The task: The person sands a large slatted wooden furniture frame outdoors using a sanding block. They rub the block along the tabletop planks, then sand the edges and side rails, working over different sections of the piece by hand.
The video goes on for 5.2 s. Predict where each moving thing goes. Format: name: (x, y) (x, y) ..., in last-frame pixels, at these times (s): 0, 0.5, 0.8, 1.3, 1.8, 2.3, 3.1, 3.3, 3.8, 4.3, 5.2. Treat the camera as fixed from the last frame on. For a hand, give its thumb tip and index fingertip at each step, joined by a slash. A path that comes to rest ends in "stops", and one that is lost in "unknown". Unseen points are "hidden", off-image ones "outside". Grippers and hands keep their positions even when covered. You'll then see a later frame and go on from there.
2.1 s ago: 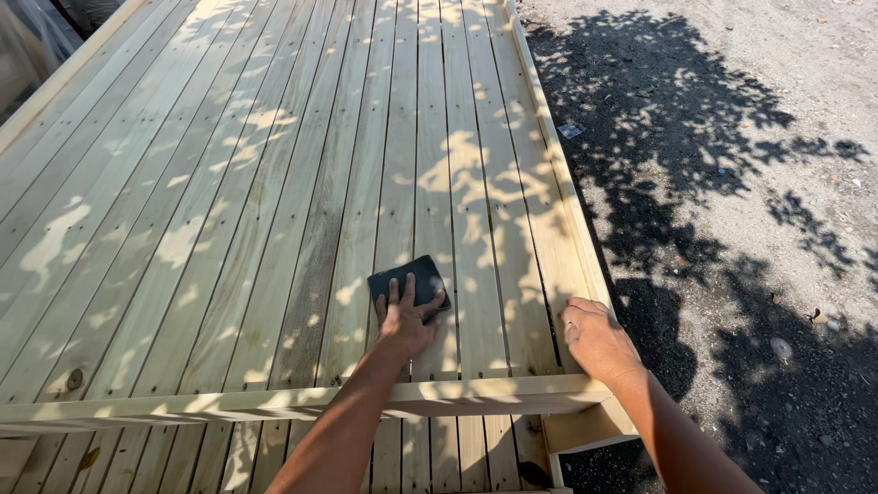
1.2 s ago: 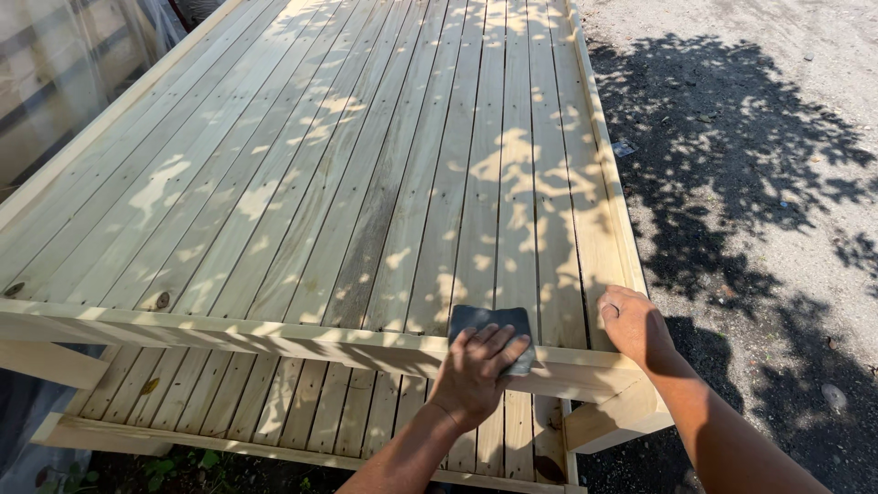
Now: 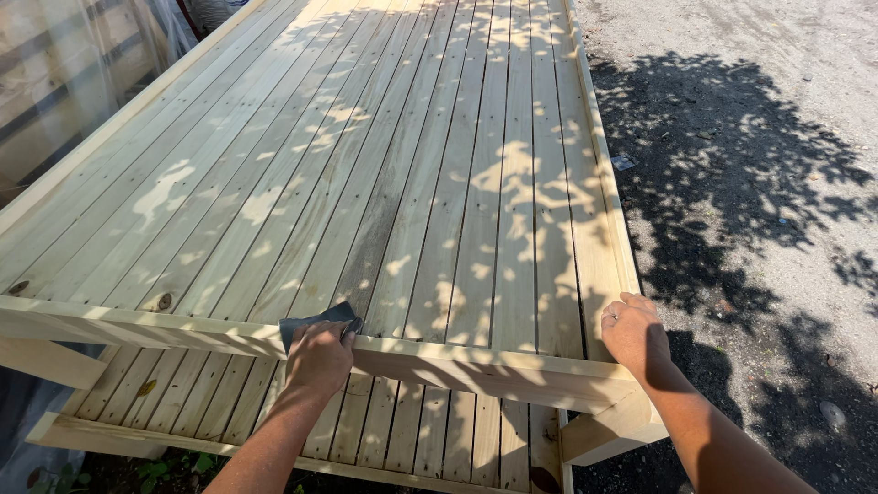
dark gray folded sandpaper: (320, 331) (370, 313) (389, 298) (414, 308) (409, 312) (412, 296) (522, 293) (501, 347) (487, 351) (501, 246) (507, 203)
left hand: (363, 329)/(354, 328) (400, 322)/(394, 308) (412, 306)/(415, 293) (446, 320)/(451, 310) (457, 310)/(452, 305) (452, 282)/(450, 280) (567, 301)/(570, 297) (548, 364)/(546, 359) (537, 334)/(534, 329) (534, 236)/(534, 231) (540, 199)/(542, 199)
right hand: (610, 315)/(612, 313) (607, 314)/(611, 316) (606, 319)/(613, 315) (608, 330)/(614, 320) (607, 337)/(609, 318) (609, 338)/(608, 320) (606, 330)/(599, 312) (600, 319)/(588, 301) (601, 331)/(577, 321) (582, 252)/(560, 240) (563, 188)/(542, 182)

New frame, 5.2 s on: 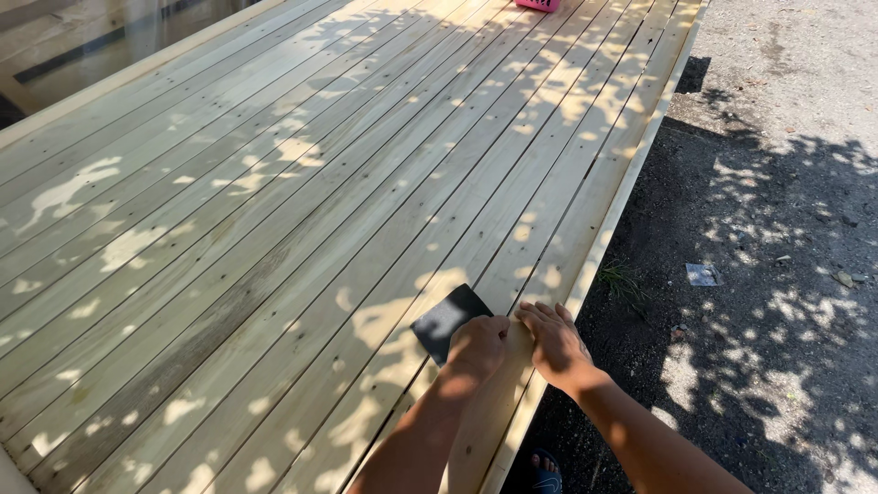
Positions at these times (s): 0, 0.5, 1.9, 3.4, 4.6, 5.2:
dark gray folded sandpaper: (456, 327) (466, 311) (437, 353) (461, 352) (432, 377) (421, 398)
left hand: (500, 339)/(504, 338) (511, 313)/(518, 309) (450, 386)/(380, 356) (445, 387)/(445, 383) (423, 415)/(408, 403) (408, 432)/(398, 429)
right hand: (541, 334)/(519, 311) (534, 320)/(515, 307) (476, 370)/(469, 354) (471, 349)/(462, 344) (454, 383)/(446, 366) (443, 402)/(446, 383)

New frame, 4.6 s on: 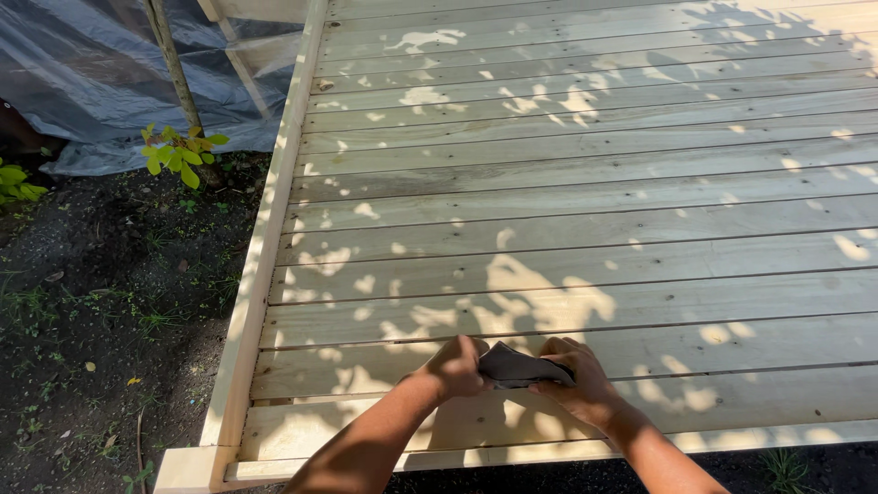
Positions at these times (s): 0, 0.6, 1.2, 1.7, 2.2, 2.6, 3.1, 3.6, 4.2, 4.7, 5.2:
dark gray folded sandpaper: (521, 368) (499, 372) (494, 368) (604, 363) (541, 350) (537, 341) (681, 342) (650, 348) (419, 329) (382, 336) (459, 336)
left hand: (488, 384)/(488, 365) (468, 381)/(464, 372) (470, 384)/(463, 357) (563, 377)/(566, 364) (535, 403)/(557, 360) (536, 384)/(544, 375) (707, 385)/(714, 381) (653, 409)/(684, 370) (467, 338)/(437, 295) (425, 332)/(408, 304) (486, 369)/(485, 320)
right hand: (531, 390)/(539, 373) (509, 391)/(526, 383) (517, 391)/(524, 383) (613, 378)/(612, 365) (573, 375)/(561, 360) (723, 354)/(724, 335) (763, 400)/(775, 373) (776, 379)/(786, 346) (740, 330)/(770, 299) (720, 316)/(740, 281) (624, 315)/(632, 280)

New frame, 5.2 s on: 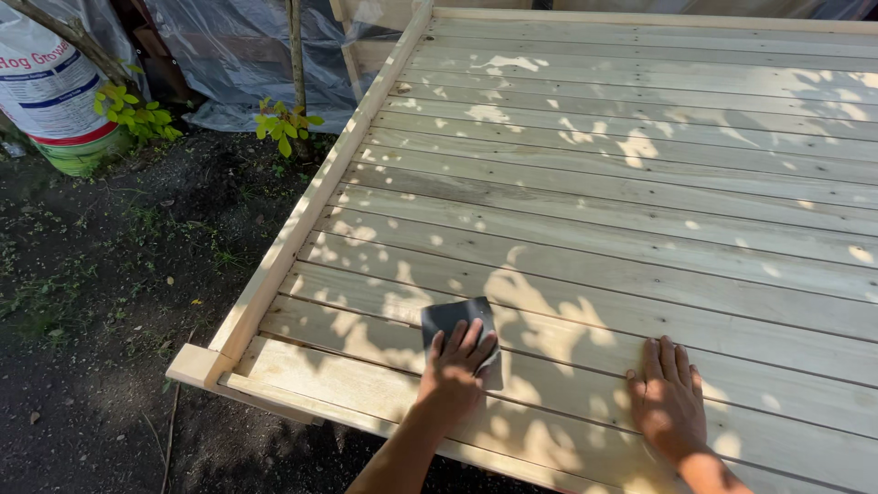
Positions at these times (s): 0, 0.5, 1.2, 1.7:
dark gray folded sandpaper: (461, 343) (473, 349) (372, 390) (409, 403)
left hand: (477, 382)/(489, 336) (488, 396)/(498, 355) (386, 429)/(400, 395) (432, 454)/(436, 401)
right hand: (632, 374)/(651, 340) (526, 353)/(543, 319) (494, 351)/(508, 316) (487, 350)/(498, 314)

